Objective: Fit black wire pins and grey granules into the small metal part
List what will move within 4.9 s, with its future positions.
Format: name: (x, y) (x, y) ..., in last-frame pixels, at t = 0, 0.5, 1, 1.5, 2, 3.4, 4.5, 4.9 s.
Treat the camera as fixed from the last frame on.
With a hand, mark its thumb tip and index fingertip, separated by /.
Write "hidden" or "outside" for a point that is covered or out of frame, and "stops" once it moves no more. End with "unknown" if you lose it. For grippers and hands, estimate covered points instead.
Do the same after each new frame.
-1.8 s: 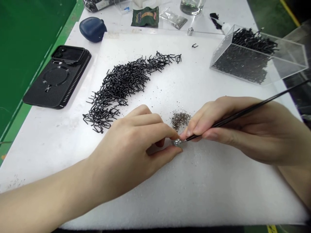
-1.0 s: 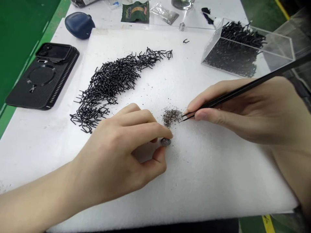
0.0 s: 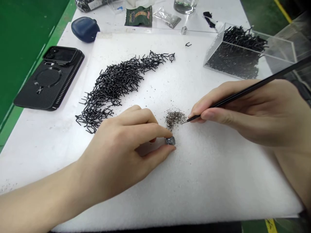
black tweezers: (248, 90) (247, 94) (243, 104) (231, 116) (230, 115) (229, 116) (243, 94) (240, 99)
right hand: (195, 118)/(195, 117) (194, 119)/(194, 119) (194, 130)/(195, 127) (189, 141)/(186, 139) (191, 139)/(186, 138) (192, 139)/(187, 136) (194, 121)/(193, 120) (193, 119)/(192, 119)

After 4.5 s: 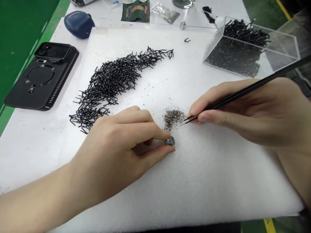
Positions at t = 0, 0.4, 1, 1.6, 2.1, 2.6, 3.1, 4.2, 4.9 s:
black tweezers: (245, 91) (241, 96) (224, 115) (223, 114) (227, 111) (229, 109) (239, 94) (237, 96) (231, 116)
right hand: (193, 120)/(193, 119) (192, 118)/(191, 118) (188, 138)/(184, 136) (191, 138)/(187, 136) (188, 138)/(185, 138) (189, 137)/(185, 137) (192, 122)/(195, 122) (194, 124)/(193, 123) (191, 145)/(189, 141)

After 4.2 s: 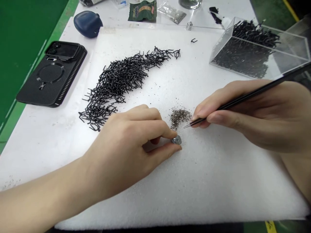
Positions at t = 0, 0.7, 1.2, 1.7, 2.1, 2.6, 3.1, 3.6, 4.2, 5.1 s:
black tweezers: (249, 96) (242, 115) (241, 115) hidden (231, 114) (220, 125) stops
small silver metal part: (176, 140) (177, 141) (177, 141) (176, 140) (174, 140) (174, 138) (174, 141) (175, 140) (175, 141) (166, 109)
black wire pin: hidden hidden hidden hidden hidden hidden hidden (151, 58) (146, 47) (206, 85)
left hand: (172, 142)/(173, 142) (171, 142)/(172, 143) (174, 144)/(175, 144) (174, 143)/(175, 142) (171, 143)/(172, 140) (173, 144)/(174, 140) (184, 146)/(174, 140) (173, 144)/(176, 142) (174, 145)/(177, 144) (174, 128)/(184, 96)
right hand: (201, 123)/(202, 121) (198, 143)/(198, 139) (198, 140)/(197, 138) (227, 105)/(223, 98) (229, 104)/(209, 108) (168, 88)/(160, 89) (128, 79)/(135, 78) (146, 57)/(154, 57) (150, 58)/(148, 43) unknown

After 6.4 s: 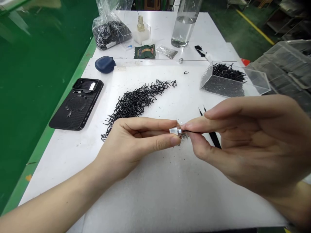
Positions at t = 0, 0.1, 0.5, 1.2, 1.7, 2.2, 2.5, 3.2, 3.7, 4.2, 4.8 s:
black tweezers: (213, 136) (213, 136) (213, 136) (213, 136) (213, 136) (213, 136) (213, 136) (237, 142) hidden (225, 127) (219, 131)
small silver metal part: (175, 131) (175, 131) (176, 131) (177, 142) (178, 140) (175, 133) (180, 142) (183, 157) (181, 155) stops
black wire pin: (185, 131) (185, 131) (184, 132) (186, 142) (187, 141) (190, 133) (268, 53) hidden hidden hidden hidden
left hand: (181, 140)/(179, 126) (181, 140)/(178, 125) (178, 141)/(178, 125) (182, 152)/(181, 135) (183, 152)/(179, 135) (181, 143)/(176, 129) (185, 151)/(191, 139) (175, 155)/(182, 157) (173, 157)/(181, 158) (174, 154)/(178, 155) (176, 153)/(181, 154)
right hand: (186, 133)/(202, 118) (186, 132)/(201, 117) (186, 132)/(194, 127) (187, 141)/(195, 147) (191, 140)/(194, 139) (193, 134)/(214, 128) (284, 48)/(285, 41) (208, 126)/(212, 114) (225, 118)/(217, 120) (194, 140)/(193, 139) (192, 142)/(191, 139)

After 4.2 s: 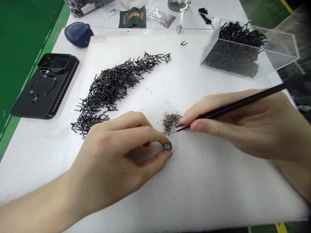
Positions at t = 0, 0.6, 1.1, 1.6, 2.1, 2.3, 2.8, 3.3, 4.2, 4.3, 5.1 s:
black tweezers: (233, 107) (227, 113) (228, 112) (226, 113) (227, 113) (225, 113) (227, 114) (224, 113) (228, 114) (229, 112) (226, 123)
right hand: (185, 129)/(183, 128) (183, 131)/(181, 129) (184, 130)/(182, 128) (182, 131)/(179, 128) (183, 131)/(180, 129) (183, 132)/(180, 130) (181, 132)/(179, 129) (183, 132)/(180, 129) (186, 135)/(183, 130) (188, 134)/(186, 130) (189, 145)/(183, 145)

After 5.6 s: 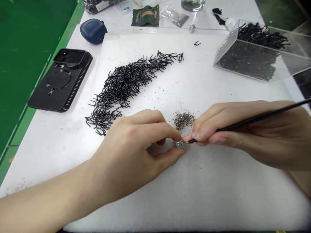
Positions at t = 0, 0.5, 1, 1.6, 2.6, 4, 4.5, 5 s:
black tweezers: (248, 122) (244, 121) (242, 121) (244, 119) (248, 109) (244, 124) stops
right hand: (202, 141)/(199, 142) (201, 141)/(199, 142) (202, 140)/(198, 141) (204, 141)/(201, 142) (202, 128)/(200, 128) (203, 144)/(201, 141) stops

